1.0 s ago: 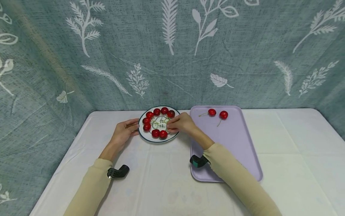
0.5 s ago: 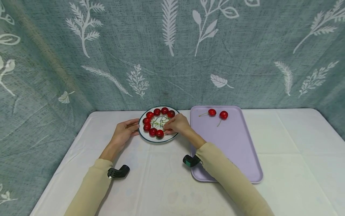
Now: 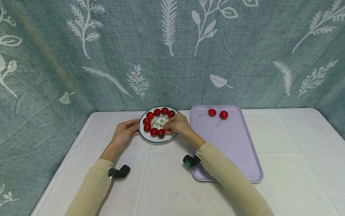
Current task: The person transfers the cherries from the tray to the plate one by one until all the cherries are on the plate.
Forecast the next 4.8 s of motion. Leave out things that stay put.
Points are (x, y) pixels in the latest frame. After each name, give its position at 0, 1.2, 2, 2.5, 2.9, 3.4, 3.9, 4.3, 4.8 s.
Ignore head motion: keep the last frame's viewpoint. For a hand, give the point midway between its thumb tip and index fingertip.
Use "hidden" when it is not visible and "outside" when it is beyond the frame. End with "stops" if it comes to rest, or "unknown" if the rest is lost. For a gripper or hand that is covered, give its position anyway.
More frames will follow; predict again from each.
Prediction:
red cherry: (224, 115) (224, 115) (224, 115) (223, 109) (221, 111) (221, 111) (222, 108) (215, 104) (201, 105)
right hand: (157, 126) (195, 114) (213, 119) (214, 117) (213, 113) (212, 118) (212, 116) (204, 111) (191, 112)

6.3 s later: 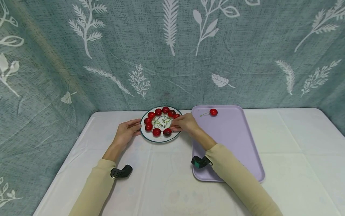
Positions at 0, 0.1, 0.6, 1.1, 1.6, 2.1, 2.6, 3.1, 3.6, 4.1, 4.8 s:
red cherry: (213, 112) (213, 112) (213, 112) (213, 112) (213, 112) (213, 112) (214, 107) (217, 106) (222, 106) (221, 106) (200, 106)
right hand: (165, 121) (164, 121) (161, 119) (165, 115) (189, 108) (198, 114) (198, 111) (202, 112) (206, 111) (207, 111) (188, 111)

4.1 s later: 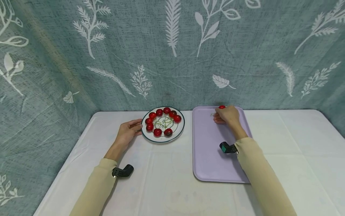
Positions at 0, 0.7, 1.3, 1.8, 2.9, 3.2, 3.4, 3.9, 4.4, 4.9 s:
red cherry: (222, 107) (201, 107) (185, 116) (180, 121) (173, 124) (171, 125) stops
right hand: (207, 112) (188, 112) (172, 120) (167, 123) (165, 117) (167, 116) (167, 117) (165, 124) (168, 124) (182, 123)

